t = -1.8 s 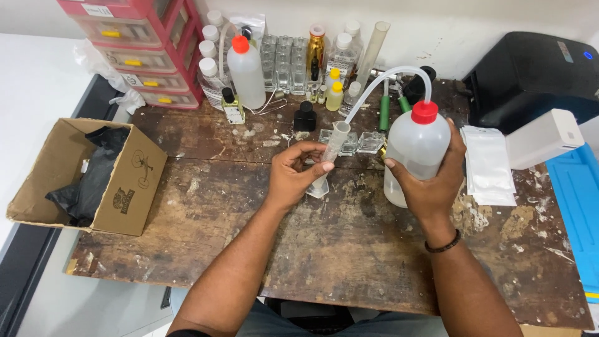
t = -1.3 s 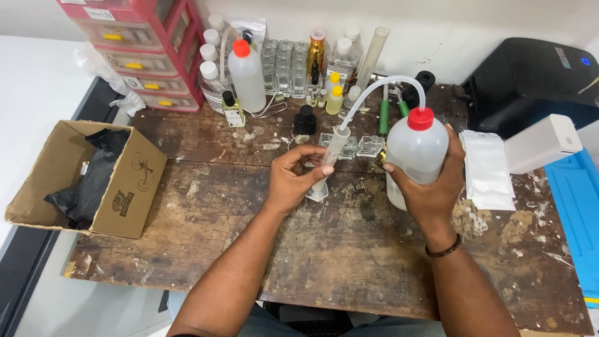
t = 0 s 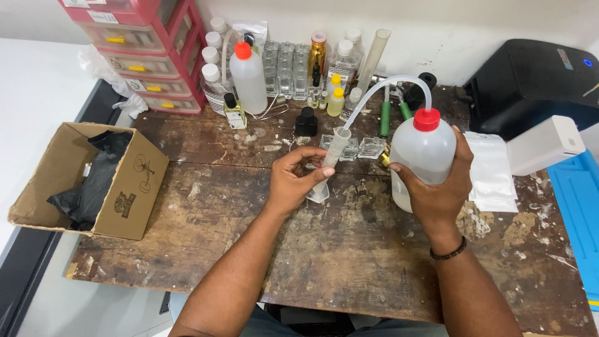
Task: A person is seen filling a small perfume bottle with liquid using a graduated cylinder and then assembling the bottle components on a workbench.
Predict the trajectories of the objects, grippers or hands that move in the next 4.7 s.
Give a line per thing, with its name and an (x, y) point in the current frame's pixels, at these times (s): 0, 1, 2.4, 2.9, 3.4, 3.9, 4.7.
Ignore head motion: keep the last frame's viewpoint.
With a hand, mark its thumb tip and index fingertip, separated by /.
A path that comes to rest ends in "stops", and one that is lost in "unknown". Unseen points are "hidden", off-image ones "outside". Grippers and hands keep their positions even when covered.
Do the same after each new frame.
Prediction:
large wash bottle with red cap: (421, 159) (431, 158) (475, 107) stops
small plastic graduated cylinder: (330, 162) (335, 166) (342, 171) (355, 174) (358, 180) (369, 172) (377, 168)
left hand: (334, 171)/(324, 154) (340, 174)/(331, 156) (344, 181)/(339, 161) (355, 183)/(350, 168) (357, 185)/(357, 169) (320, 162)/(315, 140) (323, 166)/(317, 151)
right hand: (389, 162)/(459, 126) (406, 157)/(466, 126) (468, 132)/(501, 120) (348, 185)/(357, 171) (354, 183)/(363, 169) (363, 177)/(374, 164) (372, 173)/(383, 159)

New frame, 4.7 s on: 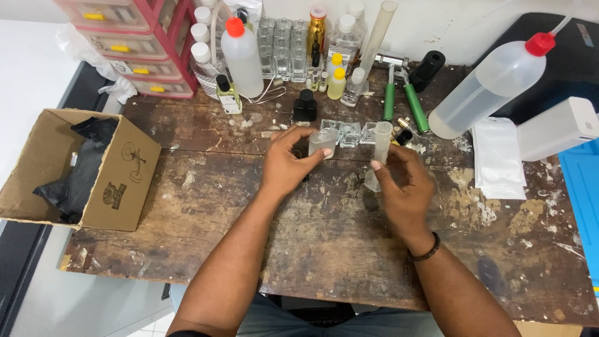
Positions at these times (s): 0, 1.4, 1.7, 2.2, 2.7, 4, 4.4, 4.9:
small plastic graduated cylinder: (379, 156) (391, 154) (393, 153) (398, 153) (399, 153) (404, 154) stops
frosted glass perfume bottle: (322, 144) (337, 160) stops
left hand: (321, 154)/(315, 138) (342, 166)/(338, 149) (343, 167)/(339, 150) stops
right hand: (374, 161)/(386, 146) (391, 157)/(389, 144) (391, 157)/(387, 145) (393, 157)/(389, 147) (395, 157)/(390, 147) (400, 157)/(390, 147) stops

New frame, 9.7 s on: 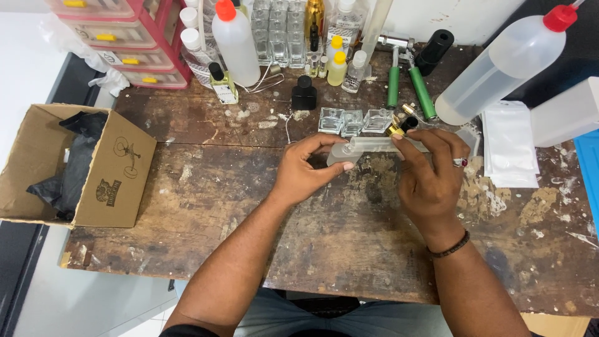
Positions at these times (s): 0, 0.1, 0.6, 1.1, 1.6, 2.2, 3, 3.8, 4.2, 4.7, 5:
small plastic graduated cylinder: (409, 144) (403, 144) (452, 124) (437, 140) (412, 142) (398, 136) stops
frosted glass perfume bottle: (343, 154) (344, 154) (333, 144) (322, 135) (316, 130) (306, 126) (286, 117) (322, 136) (326, 141) (331, 149) (334, 152)
silver spray pump with dip tube: hidden hidden hidden hidden (304, 166) (304, 166) hidden (377, 118) (379, 113) (344, 140) (345, 143)
left hand: (348, 165)/(343, 145) (348, 165)/(342, 145) (335, 156)/(328, 130) (326, 146)/(317, 121) (320, 140)/(309, 118) (315, 134)/(301, 113) (295, 124)/(277, 104) (326, 148)/(317, 121) (329, 151)/(323, 126) (336, 159)/(333, 132) (334, 162)/(336, 133)
right hand: (406, 145)/(394, 138) (398, 148)/(394, 138) (446, 126)/(466, 111) (434, 141)/(445, 132) (410, 144)/(425, 130) (444, 142)/(485, 146) (290, 161)/(283, 153) (367, 128)/(374, 99) (373, 124)/(371, 101) (351, 149)/(338, 138) (354, 149)/(337, 144)

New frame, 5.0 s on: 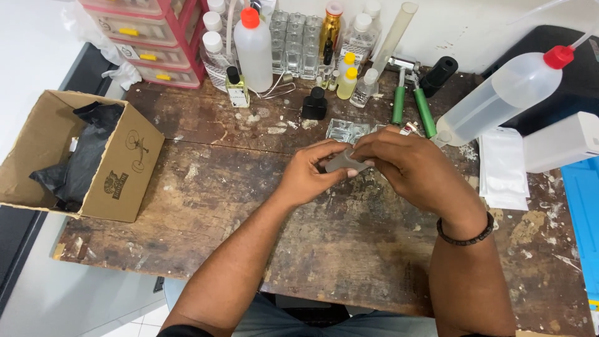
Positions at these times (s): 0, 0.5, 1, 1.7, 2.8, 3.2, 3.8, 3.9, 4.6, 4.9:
frosted glass perfume bottle: (345, 163) (348, 175) (337, 162) (337, 166) (382, 139) (361, 146) (342, 152) (341, 153) (373, 147) (345, 151)
left hand: (344, 172)/(349, 145) (348, 179)/(358, 162) (351, 169)/(352, 148) (346, 166)/(338, 164) (315, 129)/(330, 114) (296, 129)/(333, 111) stops
right hand: (369, 161)/(353, 155) (370, 170)/(354, 166) (347, 150)/(368, 160) (352, 145)/(363, 162) (390, 144)/(410, 115) (361, 162)/(385, 130) (339, 174)/(358, 134) (340, 169)/(357, 133) (367, 163)/(399, 134) (346, 164)/(365, 136)

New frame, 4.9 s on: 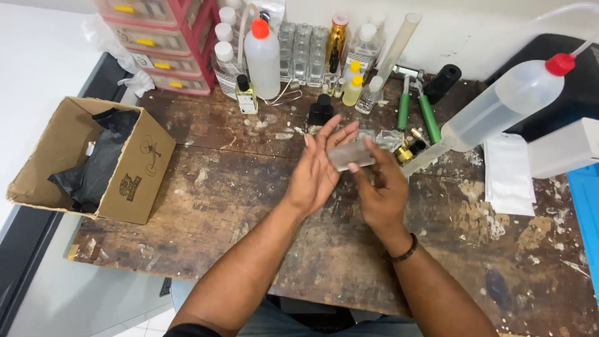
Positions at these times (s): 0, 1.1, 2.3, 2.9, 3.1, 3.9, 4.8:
frosted glass perfume bottle: (350, 154) (340, 153) (337, 155) (340, 154) (349, 157) (342, 158) (344, 159)
right hand: (351, 167)/(369, 140) (334, 172)/(348, 134) (332, 176)/(348, 139) (335, 176)/(351, 137) (348, 168)/(363, 139) (340, 178)/(352, 142) (345, 173)/(357, 145)

